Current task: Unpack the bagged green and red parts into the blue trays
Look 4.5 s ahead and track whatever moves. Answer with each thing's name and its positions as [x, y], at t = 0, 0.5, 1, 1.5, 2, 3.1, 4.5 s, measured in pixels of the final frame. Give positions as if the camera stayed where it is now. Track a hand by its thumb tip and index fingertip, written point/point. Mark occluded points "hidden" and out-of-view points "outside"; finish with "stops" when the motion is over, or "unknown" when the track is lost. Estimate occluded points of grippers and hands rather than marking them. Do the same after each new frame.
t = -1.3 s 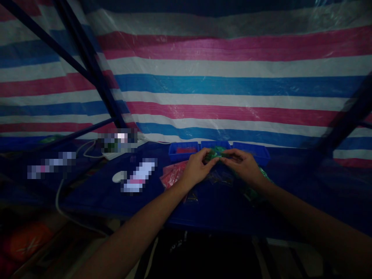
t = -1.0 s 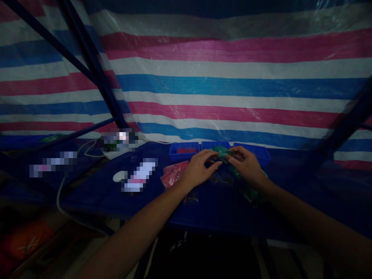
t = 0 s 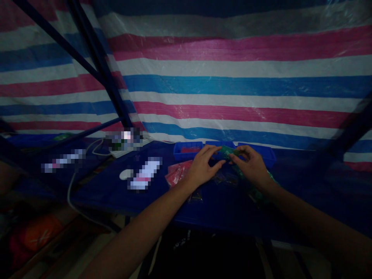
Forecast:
green plastic parts bag: [226, 153] [221, 154] [225, 146] stops
red plastic parts bag: [179, 173] [179, 173] [179, 173] [179, 173] [184, 175] [223, 153] [222, 159]
left hand: [224, 161]/[225, 148] [222, 162]/[224, 153] [217, 156]/[211, 139] [217, 156]/[218, 144] [191, 171]/[191, 160] [219, 150]/[218, 143] [216, 155]/[219, 150]
right hand: [230, 155]/[235, 152] [228, 158]/[225, 158] [230, 154]/[227, 149] [226, 162]/[221, 156] [223, 165]/[219, 160] [228, 157]/[226, 155] [230, 154]/[228, 156]

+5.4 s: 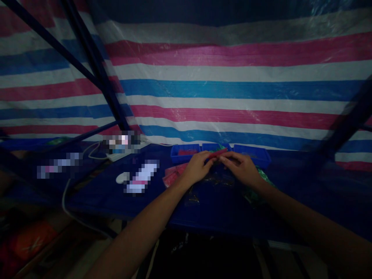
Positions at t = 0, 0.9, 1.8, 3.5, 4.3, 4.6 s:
red plastic parts bag: [217, 154] [222, 154] [190, 136] [191, 151] [186, 152] [186, 152]
small clear parts bag: [216, 180] [216, 180] [216, 180] [217, 177] [215, 175] [218, 164]
left hand: [217, 160]/[219, 158] [218, 163]/[216, 152] [193, 143]/[189, 136] [200, 157]/[196, 156] [213, 161]/[217, 162] [215, 164]/[219, 154]
right hand: [223, 159]/[220, 157] [226, 156]/[227, 154] [227, 155]/[227, 154] [216, 181]/[210, 177] [220, 178]/[214, 173] [223, 166]/[219, 157]

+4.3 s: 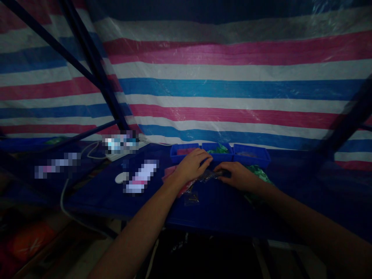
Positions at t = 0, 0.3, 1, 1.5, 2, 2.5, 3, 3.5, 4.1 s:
small clear parts bag: [215, 174] [218, 163] [218, 158] [218, 158] [218, 160] [218, 159] [216, 163] [218, 160] [238, 149]
left hand: [213, 161]/[217, 162] [215, 164]/[218, 154] [217, 162]/[217, 152] [218, 161]/[215, 148] [218, 163]/[221, 159] [218, 163]/[218, 161] [216, 163]/[217, 160] [217, 163]/[213, 154] [213, 158]/[215, 158]
right hand: [220, 178]/[214, 173] [222, 166]/[219, 156] [222, 162]/[224, 150] [222, 161]/[224, 154] [223, 159]/[222, 156] [223, 161]/[223, 158] [219, 167]/[217, 166] [221, 163]/[221, 157] [242, 149]/[240, 139]

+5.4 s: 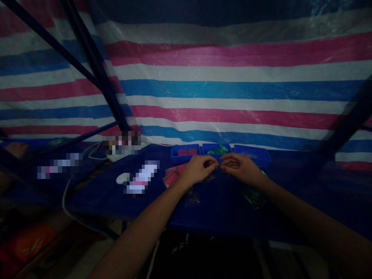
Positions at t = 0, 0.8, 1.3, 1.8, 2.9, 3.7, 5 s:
small clear parts bag: [219, 167] [221, 166] [220, 164] [220, 164] [220, 163] [222, 161] [221, 159]
right hand: [223, 169]/[221, 160] [225, 171]/[219, 161] [223, 167]/[221, 161] [223, 162]/[224, 160] stops

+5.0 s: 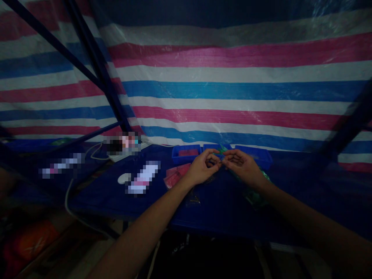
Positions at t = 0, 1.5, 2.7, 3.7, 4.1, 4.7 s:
small clear parts bag: [221, 160] [219, 163] [221, 158] [248, 156] stops
small clear parts bag: [208, 180] [208, 180] [208, 180] [209, 177] [212, 178] [219, 166]
left hand: [223, 166]/[221, 154] [219, 161]/[217, 158] [212, 152]/[210, 144] [211, 155]/[211, 148] [217, 161]/[220, 153] [218, 165]/[223, 162]
right hand: [224, 162]/[225, 156] [224, 165]/[221, 161] [227, 162]/[228, 155] [218, 184]/[208, 182] [218, 186]/[210, 186] [223, 168]/[221, 164]

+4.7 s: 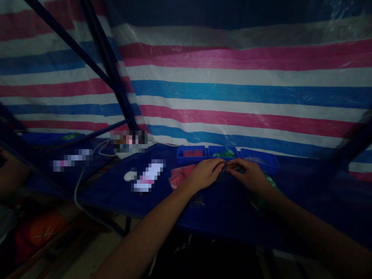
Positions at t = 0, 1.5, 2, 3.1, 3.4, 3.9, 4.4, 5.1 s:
small clear parts bag: [225, 168] [225, 166] [225, 165] [223, 163] [225, 162] [227, 161] [224, 167] [225, 166]
left hand: [223, 167]/[229, 164] [224, 169]/[225, 162] [224, 168]/[225, 161] [224, 169]/[222, 160] [225, 166]/[223, 158] [225, 165]/[222, 154] [225, 164]/[226, 159] [226, 169]/[225, 160]
right hand: [228, 170]/[226, 166] [228, 169]/[229, 161] [229, 168]/[229, 161] [228, 168]/[228, 160] [229, 168]/[230, 160] [231, 164]/[234, 158] [228, 171]/[225, 162] [229, 168]/[227, 160]

